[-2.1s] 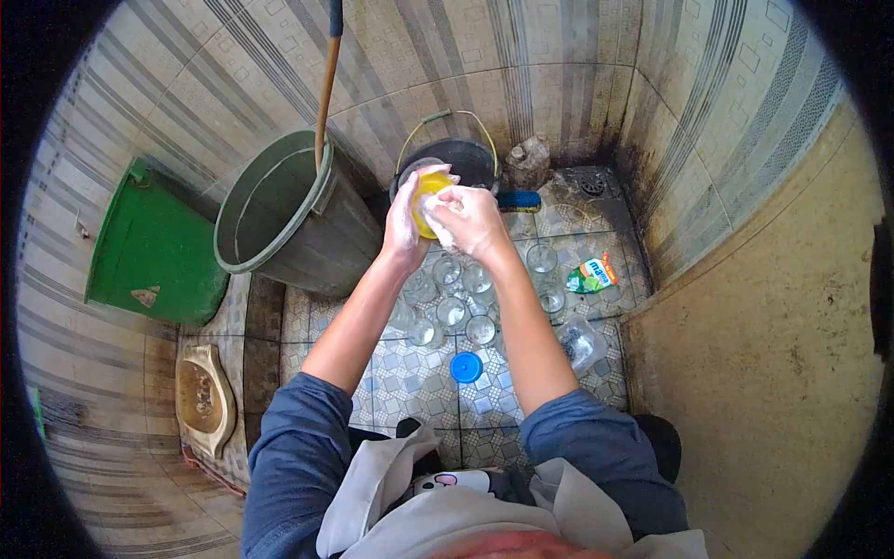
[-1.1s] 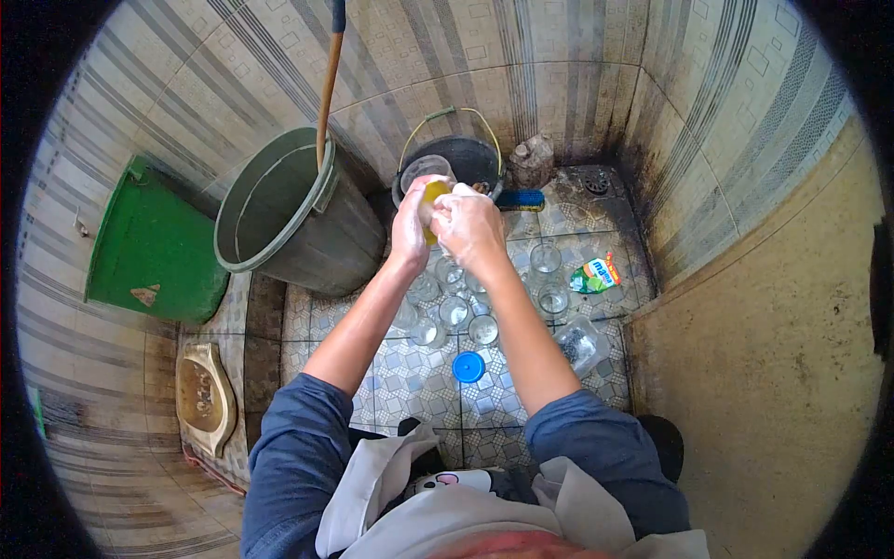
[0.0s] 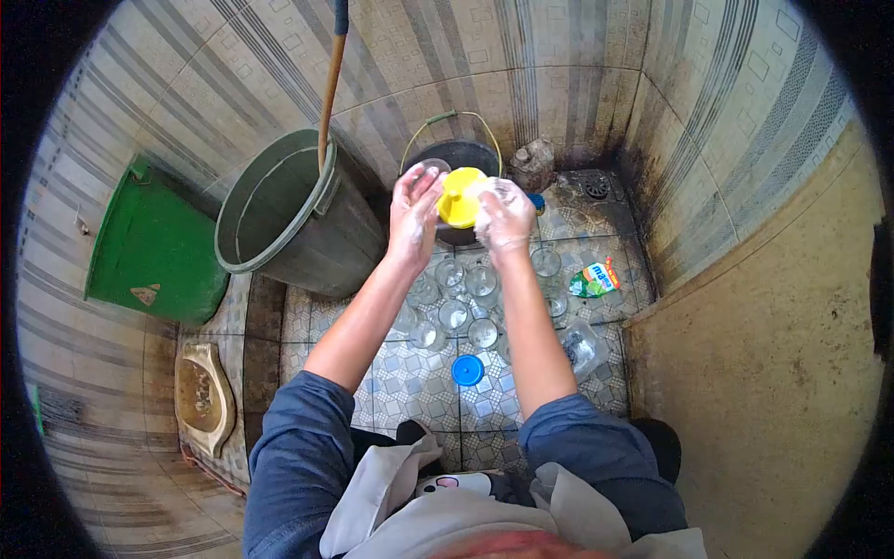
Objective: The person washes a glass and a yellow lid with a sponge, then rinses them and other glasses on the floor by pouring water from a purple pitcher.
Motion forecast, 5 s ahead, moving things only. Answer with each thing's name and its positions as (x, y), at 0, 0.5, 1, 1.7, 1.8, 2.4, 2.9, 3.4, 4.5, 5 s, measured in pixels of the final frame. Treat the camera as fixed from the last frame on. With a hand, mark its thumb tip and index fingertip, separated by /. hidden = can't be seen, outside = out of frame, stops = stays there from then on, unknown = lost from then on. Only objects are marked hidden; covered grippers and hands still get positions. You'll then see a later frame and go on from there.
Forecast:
yellow plastic lid: (462, 197) (454, 209) (456, 224) (460, 223) (450, 236) (430, 212) (443, 209) (426, 194) (440, 204) (453, 281)
soapy sponge: (482, 204) (484, 203) (478, 204) (480, 205) (476, 205) (450, 204) (448, 229) hidden (439, 230) (475, 244)
left hand: (434, 186)/(425, 165) (424, 177)/(463, 162) (432, 186)/(474, 182) (430, 179)/(478, 181) (430, 181)/(481, 187) (396, 181)/(431, 167) (415, 179)/(456, 172) (402, 175)/(450, 167) (409, 181)/(451, 180) (462, 270)/(466, 267)
right hand: (477, 194)/(484, 182) (478, 180)/(488, 183) (479, 181)/(488, 187) (476, 191)/(487, 201) (455, 196)/(466, 198) (452, 202)/(461, 195) (437, 222)/(447, 218) (419, 208)/(432, 203) (441, 223)/(450, 223) (475, 218)/(469, 230)

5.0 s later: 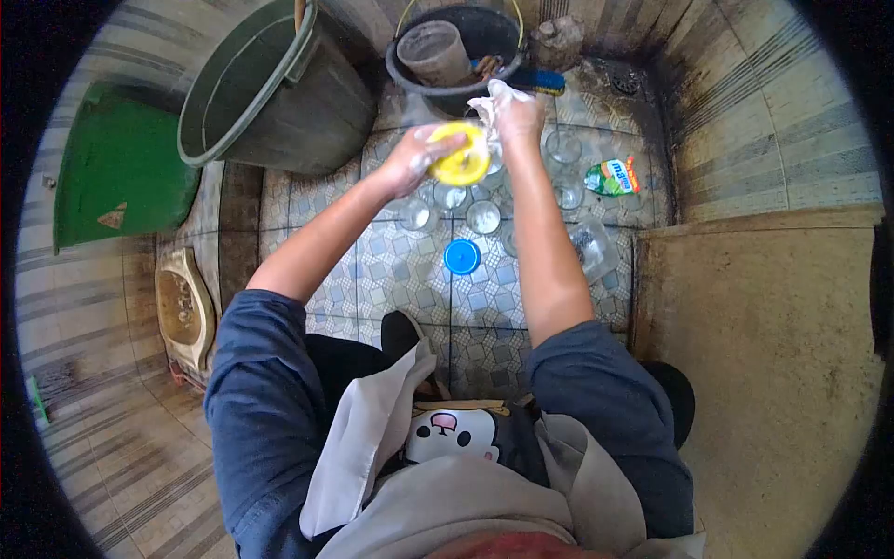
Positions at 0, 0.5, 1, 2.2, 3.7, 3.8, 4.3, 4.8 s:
yellow plastic lid: (458, 154) (471, 274) (465, 284) stops
blue plastic lid: (462, 257) (462, 257) (470, 254) (489, 195) (471, 56) (481, 26) (459, 47) (503, 46)
soapy sponge: (487, 113) (474, 132) (503, 158) (581, 196) (496, 59) (493, 60) (482, 67) (484, 69)
left hand: (468, 142)/(473, 139) (467, 276)/(467, 264) (457, 268)/(482, 244) (476, 207)/(512, 184) (450, 17)/(513, 15) (450, 16)/(514, 13) (427, 16)/(477, 5) (492, 32)/(510, 11)
right hand: (490, 82)/(480, 95) (465, 104)/(464, 117) (501, 134)/(499, 145) (568, 206)/(570, 209) (498, 38)/(507, 38) (469, 51)/(475, 42) (478, 59)/(481, 61) (505, 24)/(532, 26)

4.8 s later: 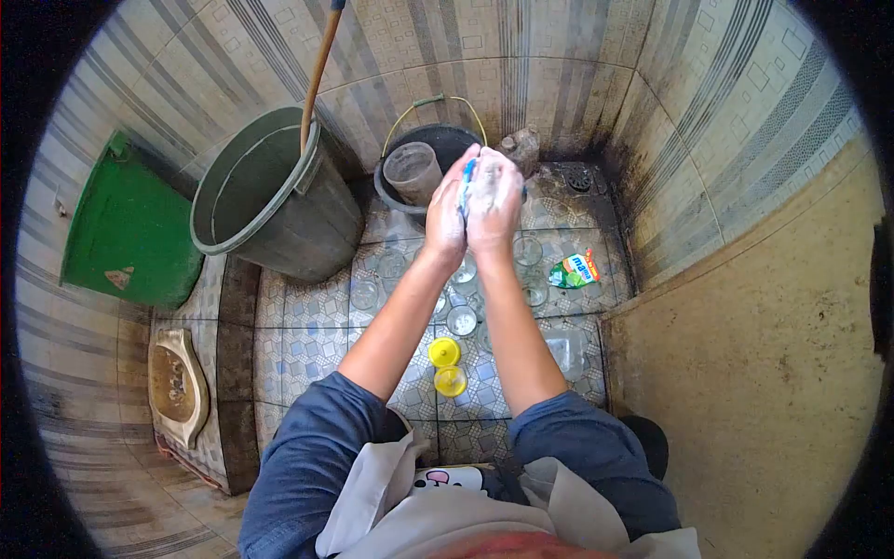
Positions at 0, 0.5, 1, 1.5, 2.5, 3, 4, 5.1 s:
blue plastic lid: (468, 179) (460, 183) (441, 182) (477, 199) (483, 351) (467, 374) stops
yellow plastic lid: (444, 352) (444, 352) (444, 352) (444, 352) (444, 352) (454, 350) (445, 313) (370, 226)
soapy sponge: (455, 197) (457, 199) (459, 200) (490, 171) (515, 214) (501, 228) (553, 303) (417, 263)
left hand: (460, 168)/(473, 146) (436, 170)/(453, 148) (394, 164)/(445, 143) (446, 166)/(489, 153) (490, 343)/(490, 341) (456, 351)/(452, 343) (434, 309)/(422, 311) (373, 235)/(370, 237)
right hand: (469, 160)/(489, 157) (474, 166)/(477, 168) (461, 175)/(468, 185) (490, 153)/(505, 167) (520, 178)/(515, 199) (503, 189)/(500, 208) (539, 286)/(537, 292) (384, 228)/(396, 227)

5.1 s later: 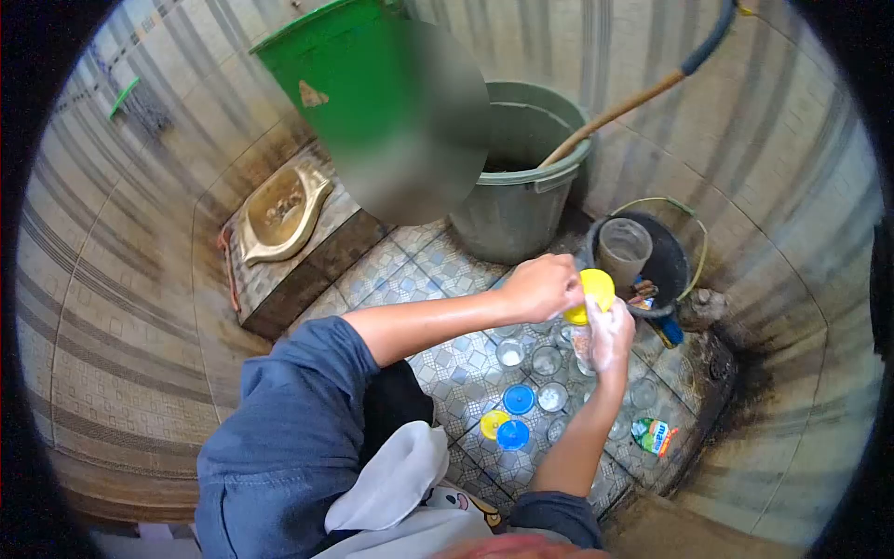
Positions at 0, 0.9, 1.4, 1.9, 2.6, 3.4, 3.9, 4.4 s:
yellow plastic lid: (591, 295) hidden outside outside outside hidden (784, 98) (655, 330)
soapy sponge: (585, 345) hidden hidden hidden hidden hidden (735, 336) (635, 380)
purple plastic pitcher: hidden (318, 37) (318, 37) (322, 51) (310, 47) outside (622, 6) (665, 281)
left hand: (579, 296)/(572, 292) (235, 26)/(234, 25) (324, 13)/(326, 16) (315, 29)/(318, 30) (299, 38)/(300, 36) outside outside (654, 269)/(649, 265)
right hand: (589, 297)/(594, 301) (796, 83)/(812, 140) outside outside outside outside/(725, 3) (733, 260)/(721, 282) (652, 349)/(643, 348)

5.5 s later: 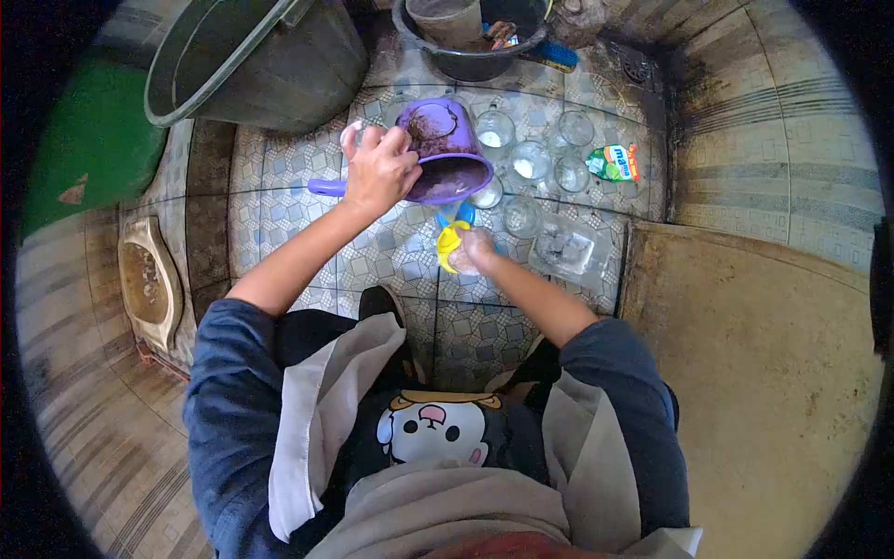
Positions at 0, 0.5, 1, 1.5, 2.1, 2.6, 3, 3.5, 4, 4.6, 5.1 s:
yellow plastic lid: (453, 246) (457, 247) (450, 227) (502, 117) (520, 67) (494, 47) (545, 40) outside (540, 18) (548, 17) (519, 2)
soapy sponge: (465, 259) (474, 263) (481, 228) (545, 149) (545, 65) (563, 49) (580, 34) (605, 14) (612, 14) (599, 14) (528, 52)
purple plastic pitcher: (441, 151) (369, 65) outside (247, 32) hidden hidden hidden hidden hidden hidden hidden
left hand: (415, 170)/(409, 165) (309, 68)/(291, 70) (198, 16)/(191, 36) (226, 35)/(209, 52) (526, 20)/(564, 27) (507, 3)/(560, 8) (520, 5)/(543, 6) outside outside outside outside
right hand: (453, 228)/(458, 238) (453, 246)/(461, 241) (443, 225)/(452, 220) (505, 110)/(502, 120) (535, 43)/(549, 30) (476, 43)/(531, 16) (544, 21)/(554, 18) (609, 7)/outside outside/(629, 5) outside/(603, 5) (507, 37)/(525, 26)

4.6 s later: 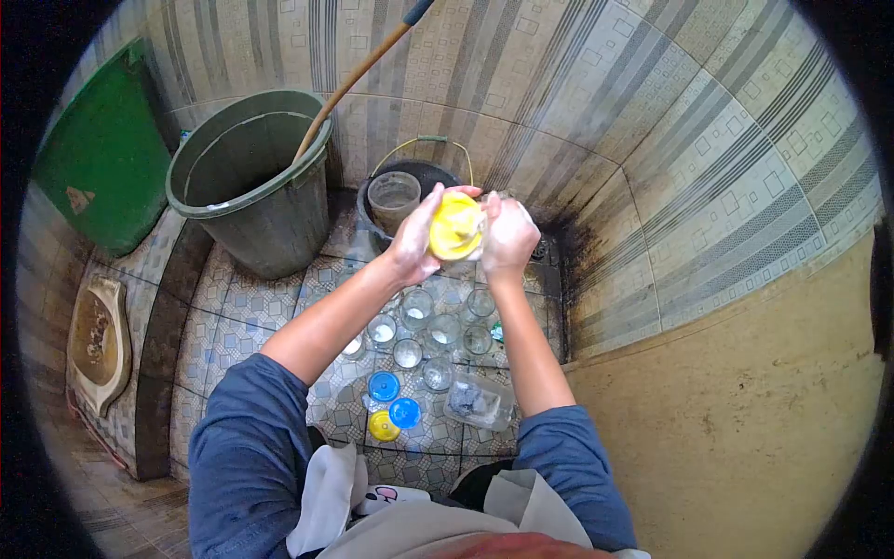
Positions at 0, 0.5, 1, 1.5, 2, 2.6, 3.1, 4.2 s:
yellow plastic lid: (455, 226) (443, 215) (446, 212) (456, 223) (465, 256) (473, 242) (449, 256) (432, 250)
soapy sponge: (486, 219) (443, 248) (502, 207) (487, 232) (498, 241) (503, 244) hidden (441, 228)
left hand: (433, 183)/(474, 190) (416, 184)/(457, 191) (415, 163)/(474, 166) (433, 181)/(483, 191) (451, 212)/(486, 227) (465, 223)/(476, 227) (446, 207)/(470, 214) (416, 198)/(461, 209)
right hand: (486, 202)/(490, 213) (433, 239)/(443, 233) (517, 192)/(525, 183) (484, 205)/(490, 208) (517, 192)/(504, 209) (511, 197)/(498, 210) (446, 238)/(448, 237) (441, 230)/(442, 221)

